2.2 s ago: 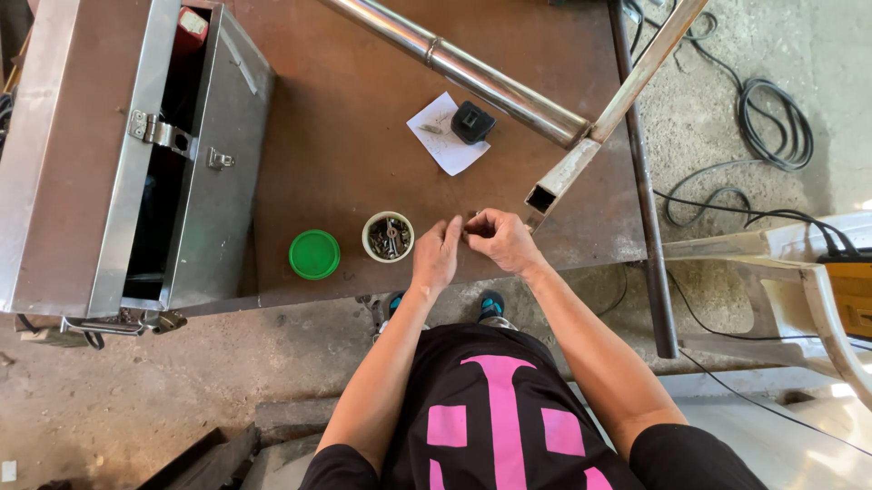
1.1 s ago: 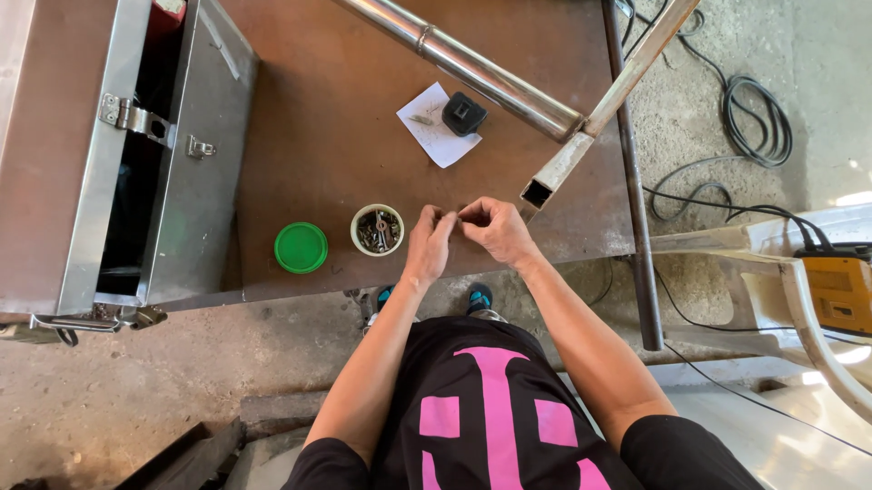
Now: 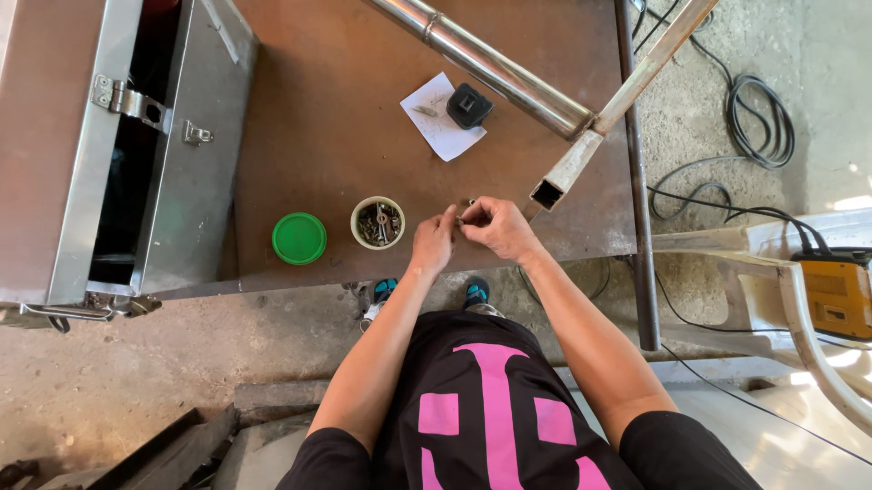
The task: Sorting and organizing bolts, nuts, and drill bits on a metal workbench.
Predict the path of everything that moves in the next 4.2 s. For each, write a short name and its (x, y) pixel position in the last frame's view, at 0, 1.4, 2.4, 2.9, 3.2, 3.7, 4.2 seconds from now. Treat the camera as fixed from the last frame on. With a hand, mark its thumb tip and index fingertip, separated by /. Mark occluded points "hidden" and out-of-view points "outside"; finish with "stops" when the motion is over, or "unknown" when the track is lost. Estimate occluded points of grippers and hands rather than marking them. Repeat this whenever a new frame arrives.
left hand: (454, 208)/(457, 225) (441, 226)/(451, 227) (450, 224)/(455, 225) (450, 227)/(457, 228) (449, 224)/(457, 226) stops
right hand: (463, 226)/(465, 220) (461, 243)/(467, 237) (464, 232)/(462, 229) (463, 231)/(459, 234) stops

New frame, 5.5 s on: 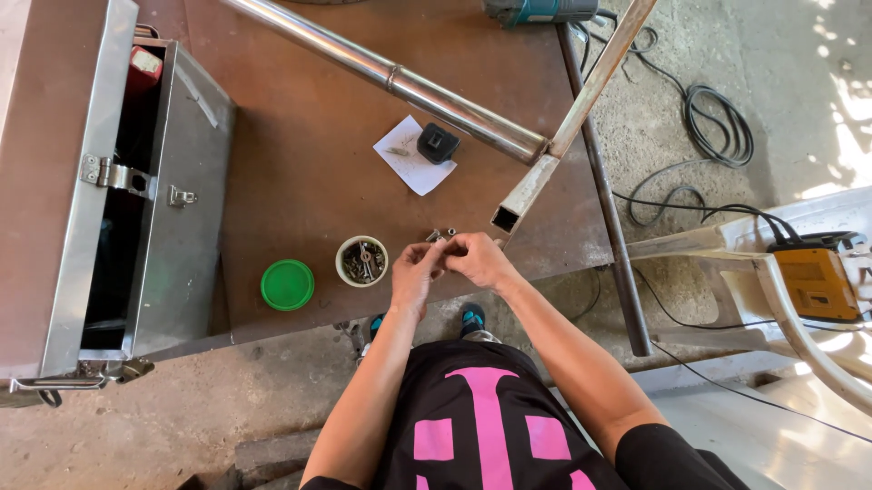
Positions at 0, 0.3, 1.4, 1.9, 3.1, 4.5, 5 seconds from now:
left hand: (438, 244)/(434, 250) (437, 243)/(440, 244) (430, 241)/(438, 237) (427, 246)/(433, 239) (347, 238)/(364, 260) (382, 252)/(382, 268) (431, 239)/(428, 244)
right hand: (442, 261)/(441, 257) (441, 262)/(439, 255) (441, 260)/(441, 255) (438, 265)/(439, 260) (371, 271)/(372, 262) (439, 223)/(439, 214) (459, 241)/(460, 222)

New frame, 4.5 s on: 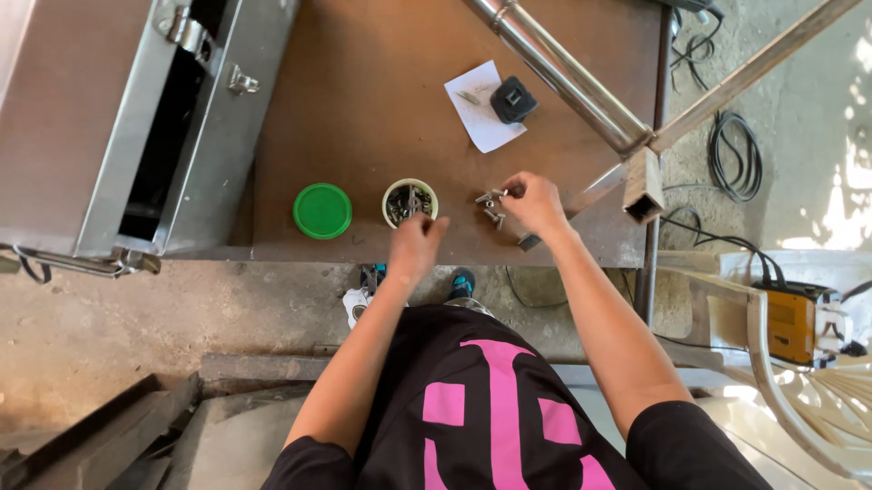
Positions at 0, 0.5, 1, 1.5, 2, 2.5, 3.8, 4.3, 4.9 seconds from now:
white tub of bolts: (410, 203) (410, 203) (416, 202) (372, 169) (365, 202) stops
green round lid: (323, 211) (323, 211) (323, 211) (323, 211) (321, 179) (352, 156) (475, 230) stops
steel pipe with cross-shaped base: (631, 137) (631, 137) (631, 137) (631, 137) (631, 137) (631, 137) (748, 210) outside outside
handful of nuts and bolts: (492, 206) (494, 208) (496, 228) stops
left hand: (437, 211)/(429, 226) (482, 208)/(475, 211) (457, 225)/(445, 198) (395, 194)/(361, 145) (345, 187)/(300, 149) (380, 166)/(366, 132) (742, 334)/(813, 312) (749, 272)/(762, 242) (720, 440)/(713, 403)
right hand: (500, 195)/(501, 185) (512, 218)/(517, 198) (521, 249)/(526, 234) (495, 258)/(499, 242) (508, 275)/(516, 263) (511, 297)/(518, 287) (682, 221)/(681, 232) (820, 412)/(813, 428) outside

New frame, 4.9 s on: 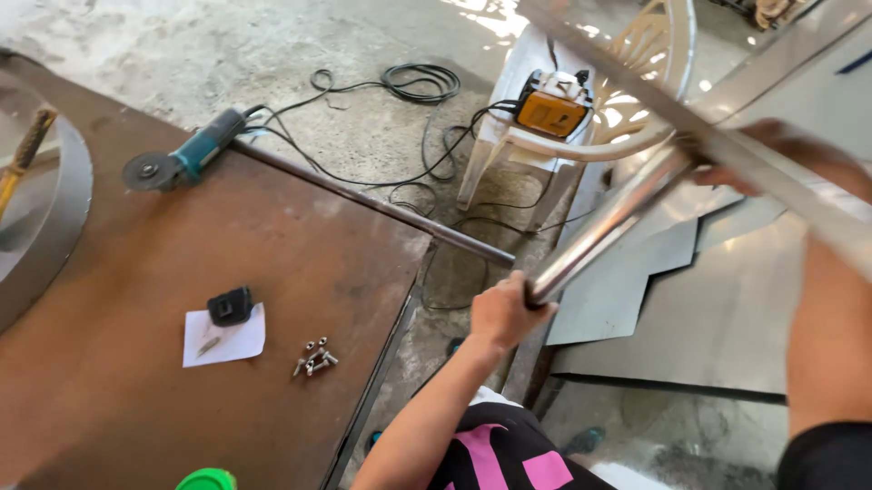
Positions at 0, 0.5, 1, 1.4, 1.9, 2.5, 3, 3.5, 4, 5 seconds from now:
steel pipe with cross-shaped base: (674, 161) (502, 229) (491, 250) (461, 277) (455, 275) (454, 257) (460, 255) (447, 297) (398, 289) (398, 289)
left hand: (558, 307)/(528, 289) (477, 264)/(471, 250) (464, 292)/(478, 269) (453, 318)/(474, 346) (467, 311)/(454, 328) (472, 299)/(457, 318) (462, 317)/(452, 335) (407, 453)/(411, 461) outside outside
right hand: (746, 174)/(748, 175) (526, 250)/(525, 239) (507, 270)/(512, 260) (478, 287)/(483, 280) (472, 290)/(484, 281) (498, 270)/(495, 245) (507, 273)/(502, 247) (435, 274)/(432, 259) (295, 399)/(283, 392) outside

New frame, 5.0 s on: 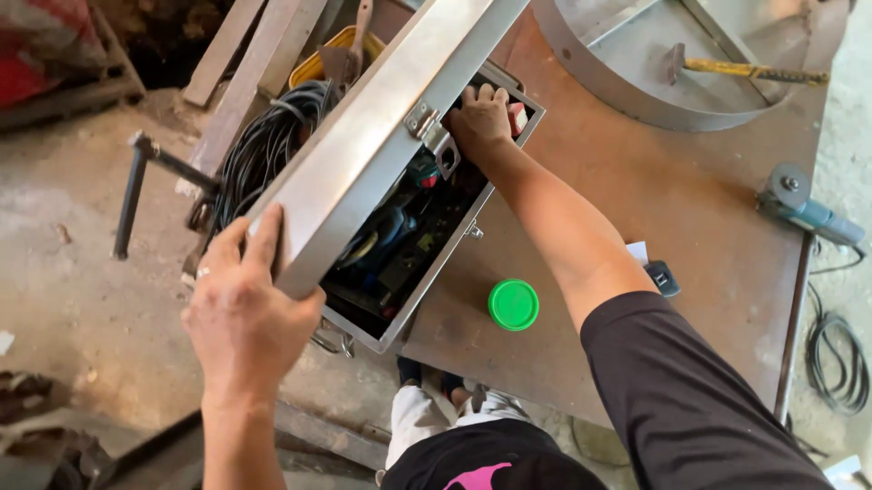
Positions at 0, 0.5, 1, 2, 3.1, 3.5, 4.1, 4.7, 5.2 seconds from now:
steel toolbox lid: (381, 122) (418, 171) (401, 174) stops
red drill bit case: (515, 118) (609, 224) (589, 380) (562, 362) (599, 319) (658, 307) (706, 294) (647, 255) (580, 260)
red case cap: hidden (625, 272) (610, 437) (610, 431) hidden hidden (614, 370) stops
bunch of drill bits: hidden hidden hidden hidden (617, 365) (645, 349) (676, 345) (647, 321) (601, 320)
left hand: (314, 281)/(276, 203) (382, 333)/(347, 270) (578, 366)/(554, 333) (555, 310)/(551, 321) (596, 266)/(595, 269) (673, 264)/(666, 261) (724, 263)/(718, 244) (636, 194)/(647, 198) (587, 212)/(570, 219)
right hand: (455, 122)/(460, 117) (593, 242)/(609, 205) (602, 386)/(592, 356) (592, 427)/(603, 407) (636, 346)/(604, 326) (638, 321)/(612, 309) (664, 310)/(638, 297) (673, 313)/(650, 301) (616, 318)/(606, 314)

